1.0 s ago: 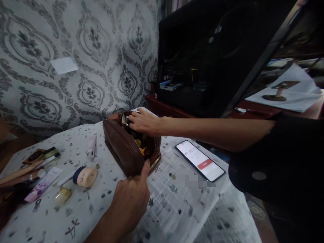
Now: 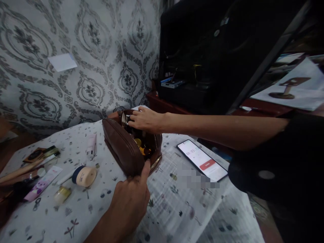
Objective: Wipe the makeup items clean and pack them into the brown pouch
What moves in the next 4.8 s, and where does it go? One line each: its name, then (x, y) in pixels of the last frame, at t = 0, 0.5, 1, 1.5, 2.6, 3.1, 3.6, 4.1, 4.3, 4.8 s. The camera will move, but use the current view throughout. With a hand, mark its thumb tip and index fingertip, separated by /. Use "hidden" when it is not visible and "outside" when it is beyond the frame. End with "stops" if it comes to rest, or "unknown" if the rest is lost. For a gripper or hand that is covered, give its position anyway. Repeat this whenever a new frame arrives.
left hand: (140, 189)/(145, 162) (140, 188)/(146, 162) (140, 189)/(147, 161) (140, 189)/(148, 163) (139, 188)/(147, 163) (139, 188)/(148, 162) (139, 188)/(147, 162) (140, 189)/(149, 163) (140, 188)/(148, 161) (112, 196)/(115, 171)
right hand: (141, 129)/(133, 125) (139, 119)/(140, 117) (142, 114)/(142, 116) (147, 151)/(138, 145) (140, 157)/(136, 151) (139, 138)/(138, 139) (140, 122)/(138, 120) (158, 140)/(158, 146) (162, 168)/(164, 177) (123, 199)/(135, 209)

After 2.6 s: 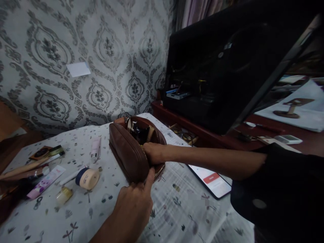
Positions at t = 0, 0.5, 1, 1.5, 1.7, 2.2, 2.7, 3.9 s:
beige jar with navy lid: (88, 178) (88, 178) (88, 178) (88, 178) (88, 178) (88, 178) (87, 178) (91, 205)
blue wiping cloth: hidden hidden hidden hidden hidden hidden (76, 204) (77, 221)
left hand: (141, 195)/(151, 170) (142, 195)/(151, 169) (141, 195)/(151, 169) (142, 197)/(153, 170) (143, 196)/(152, 168) (116, 200)/(120, 175) (69, 187)/(75, 171) (77, 191)/(83, 189)
right hand: (144, 163)/(140, 157) (145, 145)/(143, 146) (147, 129)/(145, 127) (166, 148)/(165, 154) (168, 176)/(169, 186) (127, 204)/(138, 216) (89, 185)/(91, 169) (87, 228)/(92, 192)

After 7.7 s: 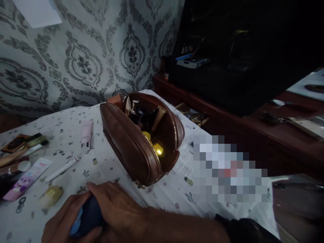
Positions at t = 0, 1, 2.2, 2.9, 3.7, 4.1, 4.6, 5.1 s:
brown leather pouch: (142, 138) (142, 138) hidden (144, 142) (149, 147) (145, 148) stops
beige jar with navy lid: (91, 215) (86, 232) (259, 237) (259, 224) (191, 130) (161, 147) hidden hidden
blue wiping cloth: (76, 222) outside hidden (123, 138) (134, 140) (129, 151) (124, 160) (127, 169)
yellow-capped container: (146, 136) (146, 136) hidden (147, 136) (144, 131) (141, 132) stops
left hand: (94, 223)/(90, 194) (63, 194)/(69, 180) unknown
right hand: (86, 242)/(86, 185) outside/(78, 199) (219, 235)/(203, 185) (223, 229)/(204, 178) (169, 140)/(162, 119) (164, 156)/(158, 146) (156, 154)/(150, 145) (156, 154)/(150, 144)

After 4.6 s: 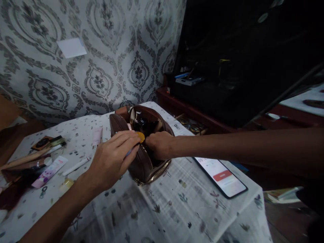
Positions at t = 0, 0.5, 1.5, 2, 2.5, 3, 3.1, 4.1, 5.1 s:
blue wiping cloth: (128, 153) (130, 160) (134, 175) (128, 173) (131, 179) (131, 180) (130, 180) (136, 156) (140, 150)
shiny gold cosmetic tube: hidden hidden hidden hidden hidden hidden hidden (170, 138) (163, 132)
yellow-capped container: (140, 137) (140, 137) hidden hidden (147, 140) stops
left hand: (137, 146)/(143, 140) (135, 148)/(143, 141) (132, 156)/(143, 142) (130, 159)/(140, 144) (129, 159)/(141, 145) (130, 158)/(141, 144) (130, 158)/(141, 144) (160, 138)/(157, 136) (154, 127)/(152, 121)
right hand: (154, 155)/(149, 148) (153, 155)/(150, 147) (139, 135)/(133, 135) (140, 135)/(133, 135) unknown

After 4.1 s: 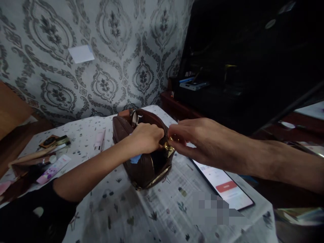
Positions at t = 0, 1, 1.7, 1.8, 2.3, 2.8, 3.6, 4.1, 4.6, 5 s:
blue wiping cloth: (135, 159) (140, 153) (140, 151) (140, 151) (125, 161) (126, 165) (126, 173) (128, 175) stops
shiny gold cosmetic tube: (169, 143) (163, 137) (156, 133) (156, 133) (155, 141) (157, 142) (157, 142) hidden hidden hidden
small amber bottle: hidden hidden hidden hidden hidden hidden (140, 150) (140, 147) (140, 145) (140, 143)
left hand: (160, 143)/(157, 140) (154, 131)/(153, 125) (148, 132)/(152, 128) (150, 133)/(152, 128) (141, 131)/(142, 132) (125, 151)/(142, 144) (121, 157)/(136, 147) stops
right hand: (171, 140)/(176, 144) (162, 135)/(165, 139) (160, 136)/(159, 140) (159, 137)/(162, 142) (160, 137)/(162, 141) (154, 130)/(157, 133) (152, 124)/(153, 126) (140, 156)/(140, 157) unknown

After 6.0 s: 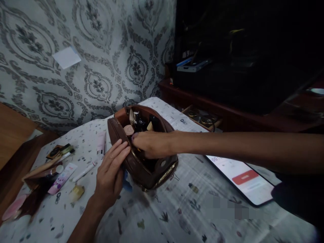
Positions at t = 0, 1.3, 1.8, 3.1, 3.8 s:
blue wiping cloth: (127, 183) (127, 180) (126, 182) (123, 177) (122, 178)

